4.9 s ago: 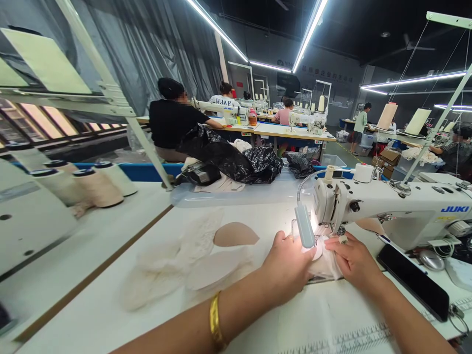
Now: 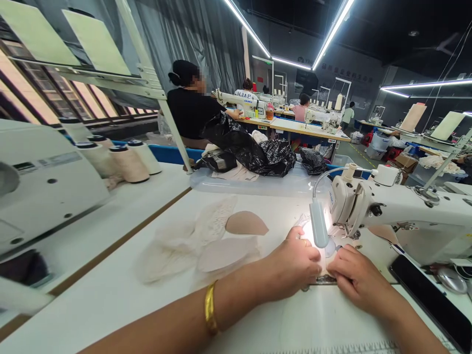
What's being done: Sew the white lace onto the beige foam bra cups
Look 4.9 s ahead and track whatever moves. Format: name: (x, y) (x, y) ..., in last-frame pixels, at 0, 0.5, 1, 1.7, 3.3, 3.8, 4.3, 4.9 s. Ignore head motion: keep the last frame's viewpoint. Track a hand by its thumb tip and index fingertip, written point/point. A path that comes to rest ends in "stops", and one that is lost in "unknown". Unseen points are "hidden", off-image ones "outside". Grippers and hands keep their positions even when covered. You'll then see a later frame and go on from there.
foam bra cup with white lace attached: (316, 246) (311, 232) (308, 219) (309, 223) (270, 197) (227, 224) stops
pale beige foam bra cup: (227, 253) (227, 253) (227, 253) (253, 254) hidden hidden hidden hidden
white lace piece: (212, 221) (212, 221) (212, 221) (212, 221) hidden (157, 292) (225, 293) (231, 338)
white lace piece: (168, 256) (168, 256) (168, 256) (168, 256) hidden (105, 333) outside hidden
orange-handled scissors: hidden hidden hidden hidden hidden hidden (350, 288) (238, 321)
left hand: (312, 269)/(303, 278) (313, 247)/(310, 257) unknown
right hand: (340, 271)/(332, 281) (338, 258)/(329, 262) (340, 259)/(332, 255) (336, 259)/(327, 259) (341, 257)/(335, 253) (350, 269)/(346, 258) (356, 288)/(349, 298) (267, 307)/(260, 305)

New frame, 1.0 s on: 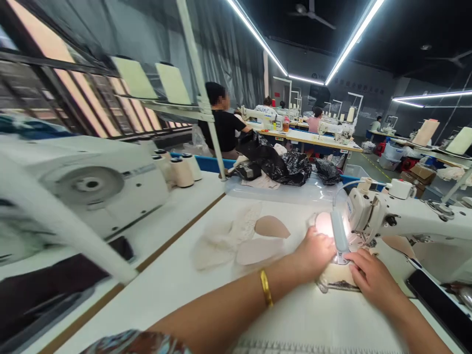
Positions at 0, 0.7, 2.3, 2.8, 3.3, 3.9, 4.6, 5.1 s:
foam bra cup with white lace attached: (324, 226) (325, 229) (297, 203) (270, 221) stops
pale beige foam bra cup: (259, 251) (278, 253) hidden hidden hidden hidden hidden hidden
white lace piece: (242, 226) (242, 226) hidden (203, 278) (256, 285) (262, 323) (276, 296) (305, 271)
white lace piece: (215, 248) (215, 248) hidden (191, 293) (232, 340) outside outside (208, 293)
orange-handled scissors: hidden hidden hidden hidden (366, 296) (274, 306) (330, 282) (402, 302)
right hand: (355, 267)/(347, 263) (351, 266)/(343, 265) (355, 265)/(350, 262) (365, 279)/(360, 268) (372, 295)/(365, 306) (296, 296)/(289, 295) (338, 288)/(337, 285) (342, 307)/(336, 292)

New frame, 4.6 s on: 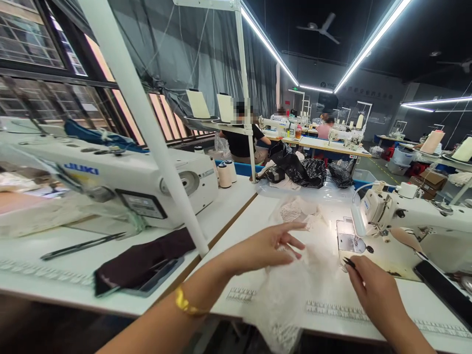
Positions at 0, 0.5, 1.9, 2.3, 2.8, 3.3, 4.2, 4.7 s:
pale beige foam bra cup: hidden hidden (298, 225) (300, 218) (328, 259) (324, 291) (346, 255) (347, 258)
white lace piece: (306, 270) (325, 257) (321, 286) (324, 284) (325, 290) (339, 293) (342, 264) (343, 266)
white lace piece: (274, 313) (261, 254) stops
orange-handled scissors: (348, 263) (411, 278) stops
left hand: (292, 254)/(303, 222) (322, 257)/(324, 265) (293, 232)/(299, 229) (298, 214)/(295, 220) (318, 252)/(314, 251) (346, 280)/(341, 269) (335, 255)/(333, 264) (339, 256)/(335, 264)
right hand: (354, 270)/(353, 268) (358, 281)/(352, 271) (341, 262)/(341, 267) (343, 258)/(342, 269) (348, 254)/(342, 264) (346, 266)/(343, 272) (361, 261)/(348, 265) (363, 263)/(350, 267)

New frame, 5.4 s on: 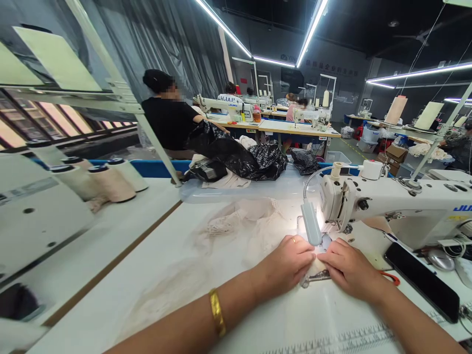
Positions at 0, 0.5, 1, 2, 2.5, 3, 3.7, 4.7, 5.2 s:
pale beige foam bra cup: (316, 263) (314, 267) (315, 267) (317, 259) (317, 254) (300, 241) (310, 327) (309, 331) (318, 284)
white lace piece: (313, 267) (313, 271) (314, 271) (316, 263) (317, 260) (299, 245) (300, 334) (295, 323) (307, 319)
left hand: (311, 260)/(306, 270) (310, 260)/(302, 274) (311, 263)/(306, 274) (314, 253)/(310, 262) (314, 247)/(312, 255) unknown
right hand: (332, 264)/(318, 265) (334, 267)/(322, 273) (333, 266)/(319, 268) (331, 257)/(323, 260) (331, 253)/(322, 254) (324, 255)/(320, 250) (325, 318)/(334, 271) (324, 340)/(329, 275) (324, 261)/(322, 273)

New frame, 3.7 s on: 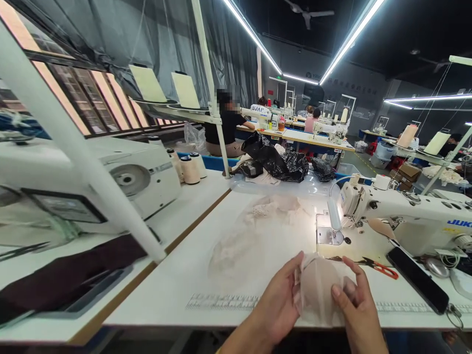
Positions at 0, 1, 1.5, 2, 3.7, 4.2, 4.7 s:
pale beige foam bra cup: (323, 290) (324, 289) (329, 266) (330, 259) (328, 252) (335, 249) (333, 244)
white lace piece: (316, 293) (314, 283) (320, 289) (324, 281) (329, 262) (337, 255) (335, 253)
left hand: (310, 255)/(315, 263) (326, 258)/(328, 265) (307, 273)/(317, 287) (306, 260)/(322, 273) (322, 249)/(318, 253) unknown
right hand: (336, 284)/(343, 259) (334, 298)/(338, 262) (335, 251)/(333, 261) (342, 250)/(332, 253) (345, 256)/(333, 259) (350, 246)/(341, 243) (352, 249)/(339, 242)

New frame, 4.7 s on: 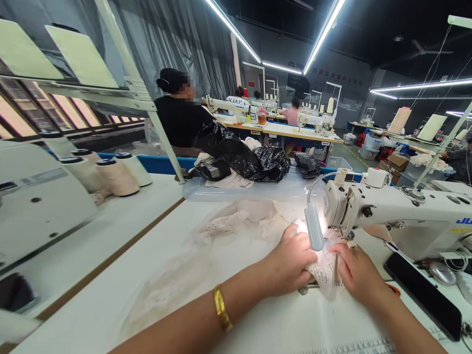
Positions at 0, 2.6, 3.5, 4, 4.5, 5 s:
pale beige foam bra cup: (322, 258) (318, 252) (308, 236) (307, 231) stops
white lace piece: (324, 268) (323, 260) (308, 242) (304, 234) stops
right hand: (344, 261)/(329, 253) (342, 252)/(333, 244) (337, 265)/(325, 267) (334, 263)/(325, 260) (332, 259)/(324, 263) (335, 267)/(327, 266)

